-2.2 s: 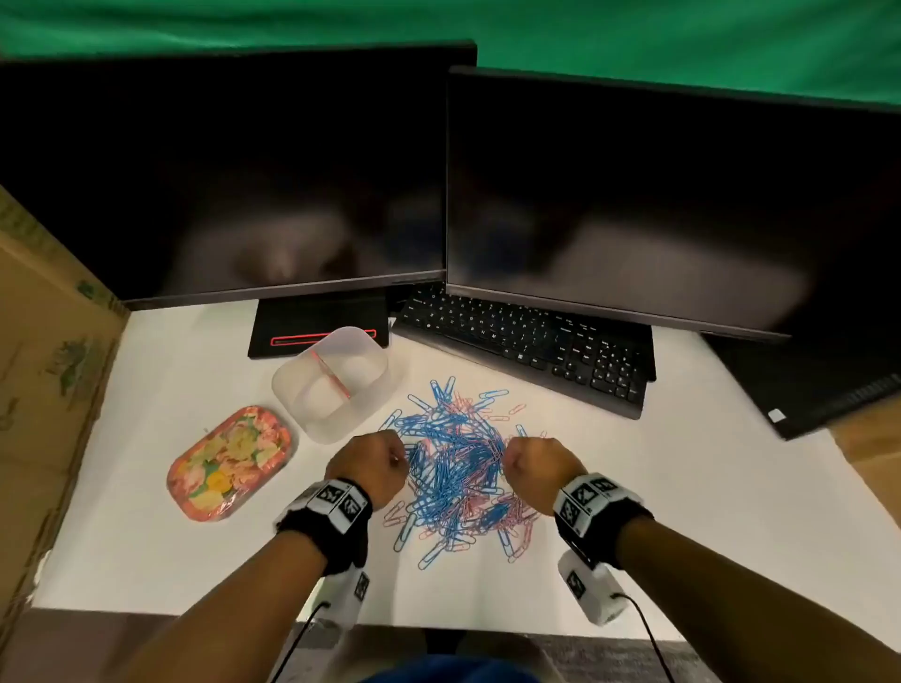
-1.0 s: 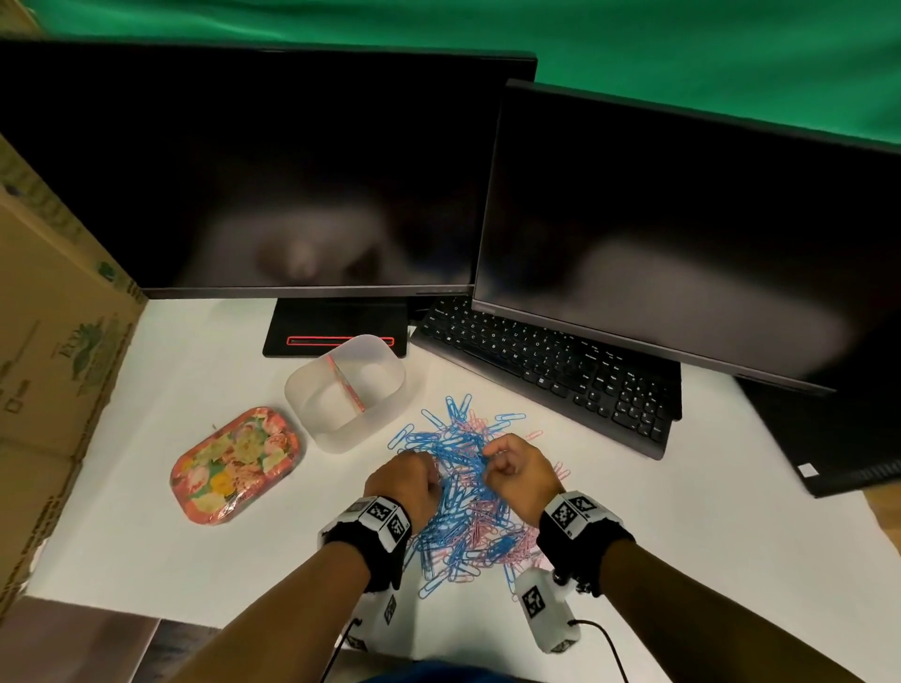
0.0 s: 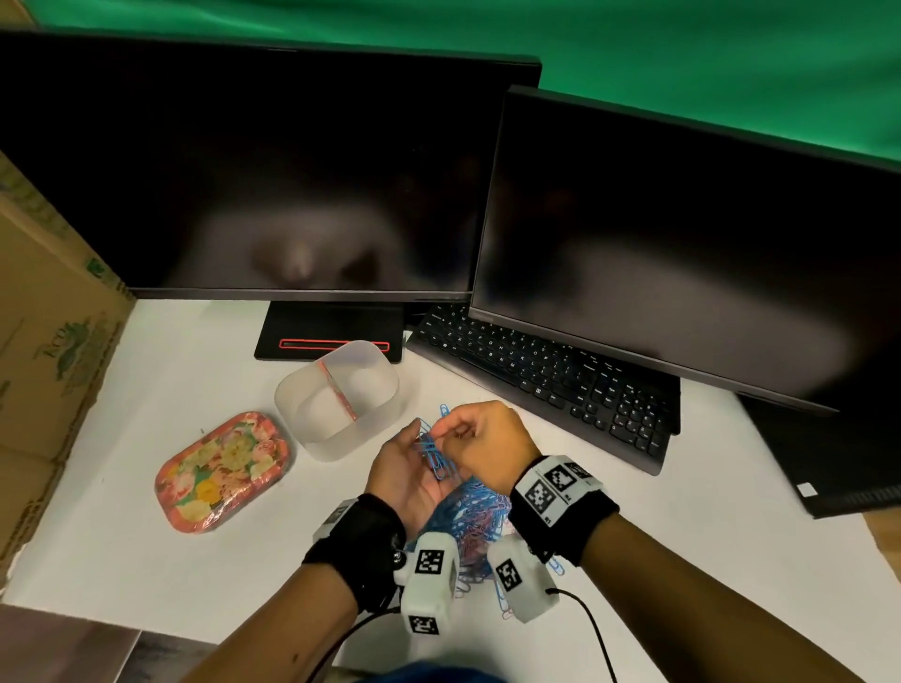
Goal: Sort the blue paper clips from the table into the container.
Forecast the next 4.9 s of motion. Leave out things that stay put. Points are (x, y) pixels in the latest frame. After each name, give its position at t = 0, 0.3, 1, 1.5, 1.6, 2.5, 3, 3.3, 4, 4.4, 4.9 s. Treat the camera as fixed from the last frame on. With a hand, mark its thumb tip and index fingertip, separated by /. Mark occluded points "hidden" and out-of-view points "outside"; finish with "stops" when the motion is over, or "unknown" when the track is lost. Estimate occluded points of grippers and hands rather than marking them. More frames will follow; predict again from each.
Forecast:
bunch of blue paper clips: (434, 455) (330, 418) (320, 416) (320, 416) (320, 416) (320, 416) (320, 416) (320, 416) (320, 416) hidden hidden
bunch of blue paper clips: hidden hidden hidden hidden hidden hidden hidden (449, 518) (414, 462) (392, 427) hidden
left hand: (422, 423)/(458, 429) (324, 379)/(343, 392) (396, 487)/(402, 491) (401, 512)/(407, 513) (396, 514)/(403, 514) (342, 487)/(354, 501) (405, 492)/(403, 489) (404, 480)/(398, 483) (408, 470)/(404, 477) (320, 407)/(337, 390) (281, 360)/(296, 371)
right hand: (444, 441)/(430, 438) (479, 422)/(468, 419) (472, 496)/(458, 495) (440, 503)/(423, 489) (437, 499)/(427, 490) (431, 462)/(433, 475) (420, 521)/(414, 514) (442, 512)/(442, 514) (462, 468)/(468, 461) (385, 419)/(366, 407) (320, 395)/(304, 383)

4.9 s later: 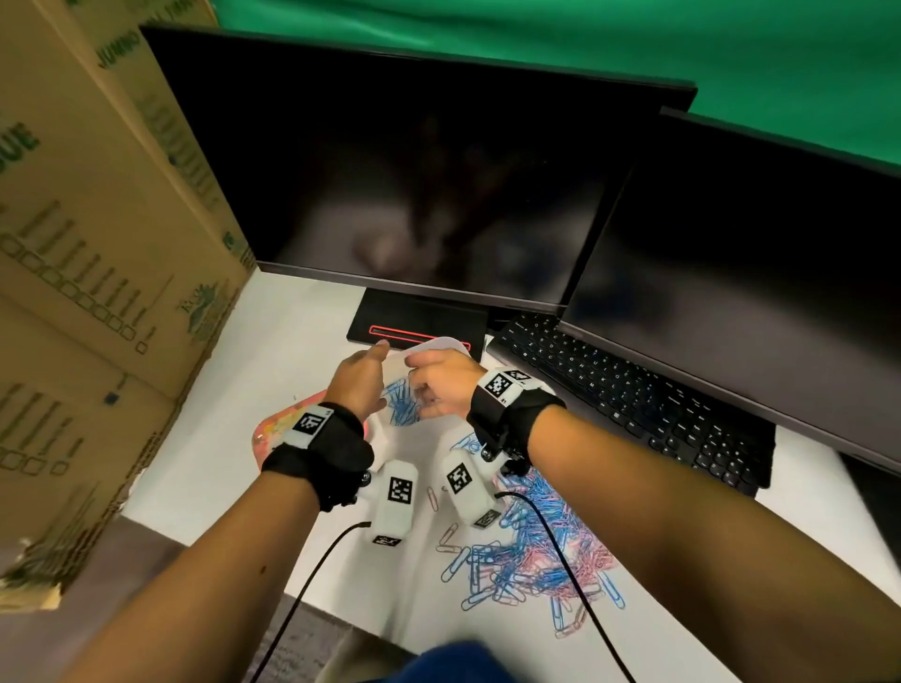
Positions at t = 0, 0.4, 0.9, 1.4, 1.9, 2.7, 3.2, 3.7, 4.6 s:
bunch of blue paper clips: hidden hidden hidden hidden hidden hidden (538, 501) (509, 504) hidden
left hand: (384, 343)/(392, 356) (451, 487)/(458, 492) (454, 546)/(450, 540) (451, 522)/(473, 509) (480, 525)/(474, 524) (452, 500)/(462, 503) (462, 487)/(470, 508) (484, 540)/(484, 533) (407, 360)/(408, 363)
right hand: (413, 383)/(398, 369) (518, 465)/(502, 470) (502, 547)/(495, 547) (504, 532)/(497, 533) (534, 495)/(510, 488) (519, 504)/(518, 499) (526, 480)/(528, 483) (516, 504)/(498, 501) (421, 395)/(416, 388)

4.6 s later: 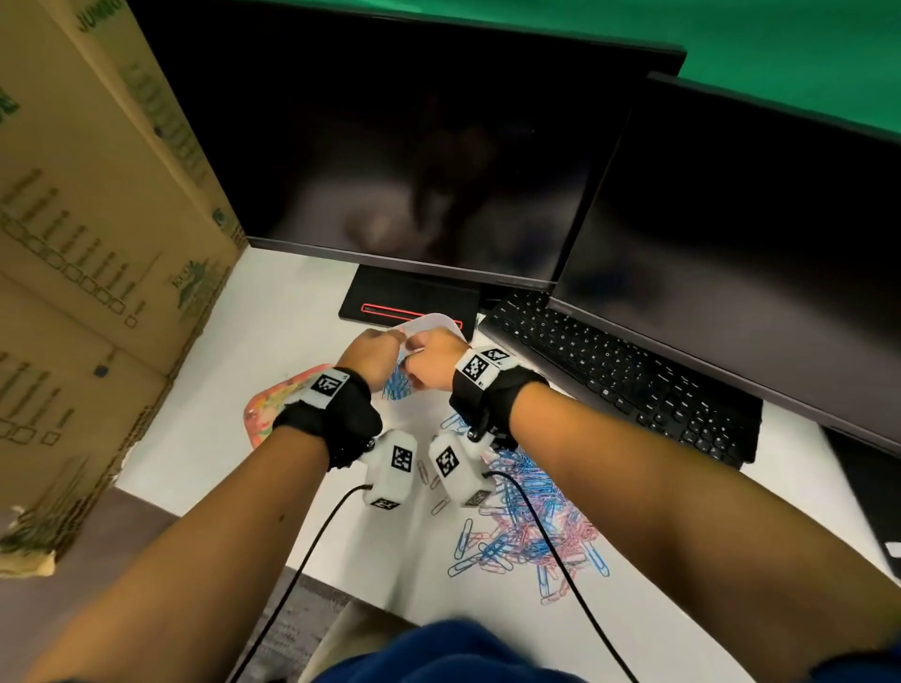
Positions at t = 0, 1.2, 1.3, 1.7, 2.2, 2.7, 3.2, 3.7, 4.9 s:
bunch of blue paper clips: hidden hidden hidden hidden hidden (524, 468) (542, 487) (550, 486) hidden
left hand: (397, 334)/(398, 338) (462, 511)/(457, 512) (448, 503)/(450, 508) (439, 504)/(461, 496) (442, 496)/(474, 492) (511, 462)/(518, 465) (495, 493)/(493, 496) (460, 543)/(454, 541) (422, 409)/(442, 401)
right hand: (411, 369)/(406, 363) (493, 543)/(489, 540) (490, 536)/(488, 537) (512, 506)/(514, 499) (523, 478)/(514, 468) (530, 483)/(518, 451) (548, 477)/(530, 464) (538, 510)/(537, 506) (480, 478)/(459, 481)

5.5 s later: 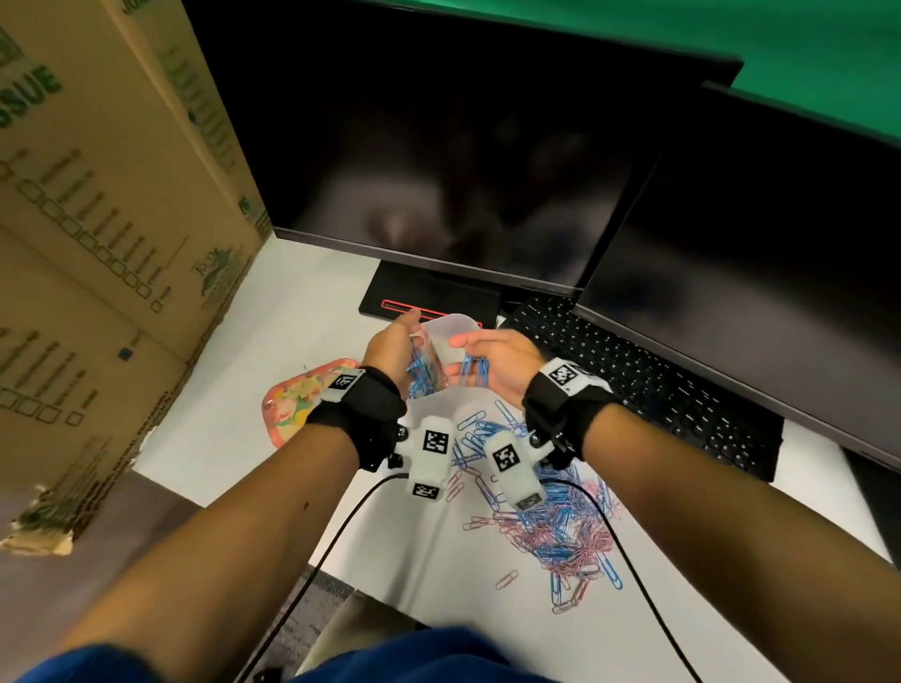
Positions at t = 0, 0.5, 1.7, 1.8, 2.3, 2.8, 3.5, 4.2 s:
left hand: (419, 314)/(434, 331) (403, 322)/(414, 322) (472, 492)/(493, 479) (470, 494)/(495, 476) (468, 452)/(477, 452) (450, 447)/(456, 448) (461, 456)/(469, 446) (444, 452)/(463, 455)
right hand: (469, 353)/(453, 350) (452, 337)/(429, 339) (537, 494)/(529, 499) (543, 489)/(531, 485) (549, 487)/(539, 473) (507, 454)/(503, 458) (511, 454)/(505, 458) (524, 448)/(515, 451)

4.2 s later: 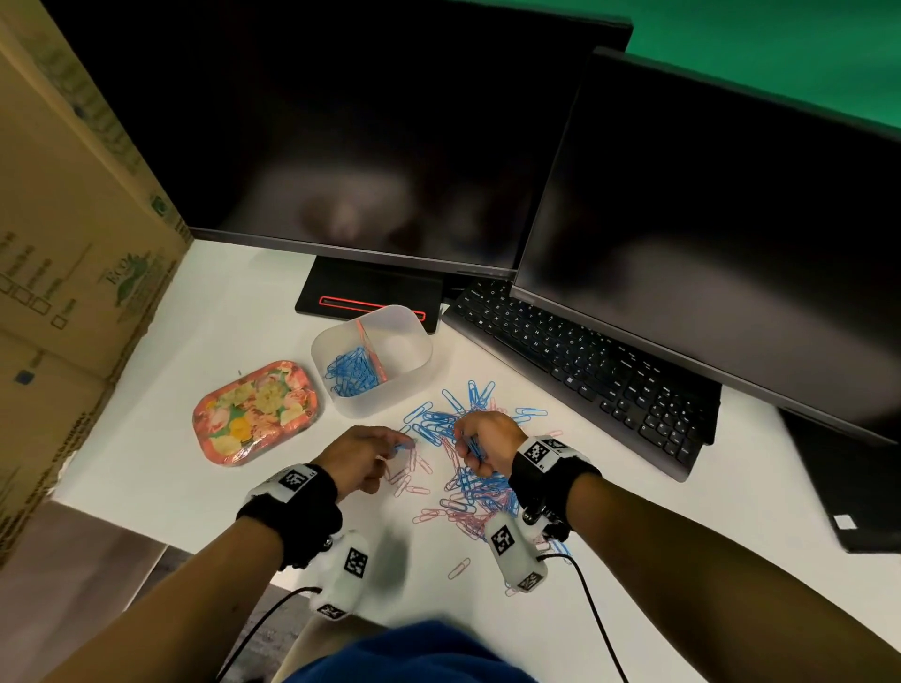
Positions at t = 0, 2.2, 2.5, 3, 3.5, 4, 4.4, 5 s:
left hand: (388, 448)/(409, 449) (324, 322)/(336, 321) (379, 361)/(390, 360) (421, 438)/(424, 434) (396, 453)/(412, 435) (399, 438)/(411, 425) (395, 418)/(406, 433) (420, 426)/(425, 421)
right hand: (469, 436)/(459, 440) (354, 339)/(355, 338) (443, 369)/(433, 371) (517, 456)/(505, 464) (460, 476)/(471, 468) (467, 462)/(472, 464) (465, 465)/(461, 465) (488, 448)/(468, 436)

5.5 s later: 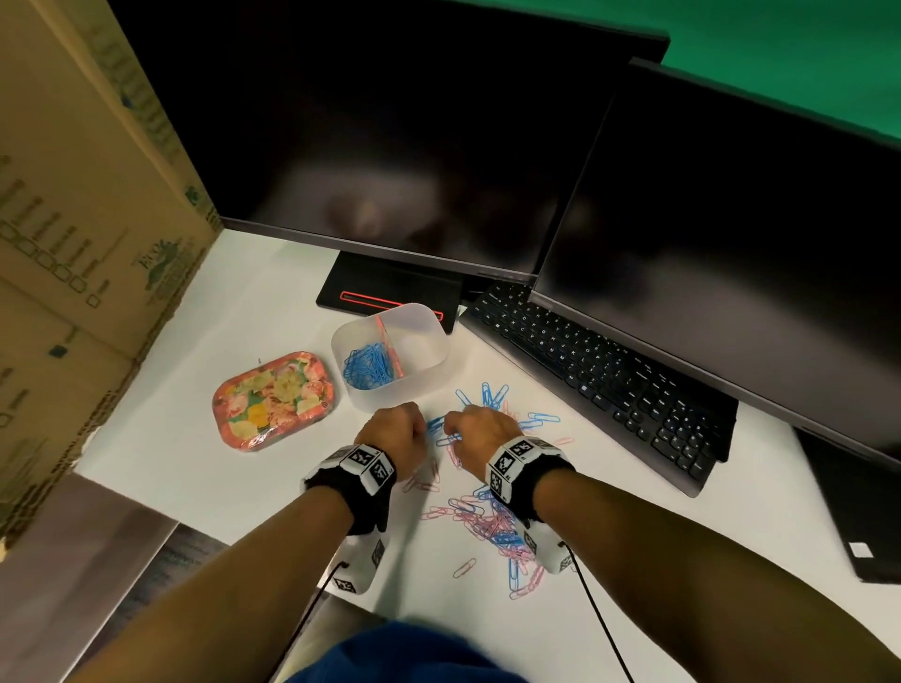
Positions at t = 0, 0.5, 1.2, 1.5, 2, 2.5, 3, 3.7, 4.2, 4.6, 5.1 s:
bunch of blue paper clips: hidden hidden hidden hidden hidden hidden hidden (562, 523) (522, 576) hidden hidden
left hand: (418, 433)/(421, 431) (407, 409)/(411, 416) (345, 301)/(350, 321) (381, 336)/(392, 337) (441, 424)/(443, 405) (434, 438)/(438, 416) (434, 429)/(422, 418) (492, 480)/(491, 483) (487, 495)/(484, 490) (478, 495)/(483, 489) (458, 498)/(469, 494)
right hand: (463, 435)/(448, 425) (459, 423)/(453, 427) (372, 341)/(360, 333) (437, 349)/(422, 350) (534, 436)/(523, 440) (514, 537)/(508, 534) (521, 505)/(511, 503) (549, 515)/(538, 509) (525, 573)/(507, 565) (517, 553)/(514, 553) (533, 513)/(523, 511)

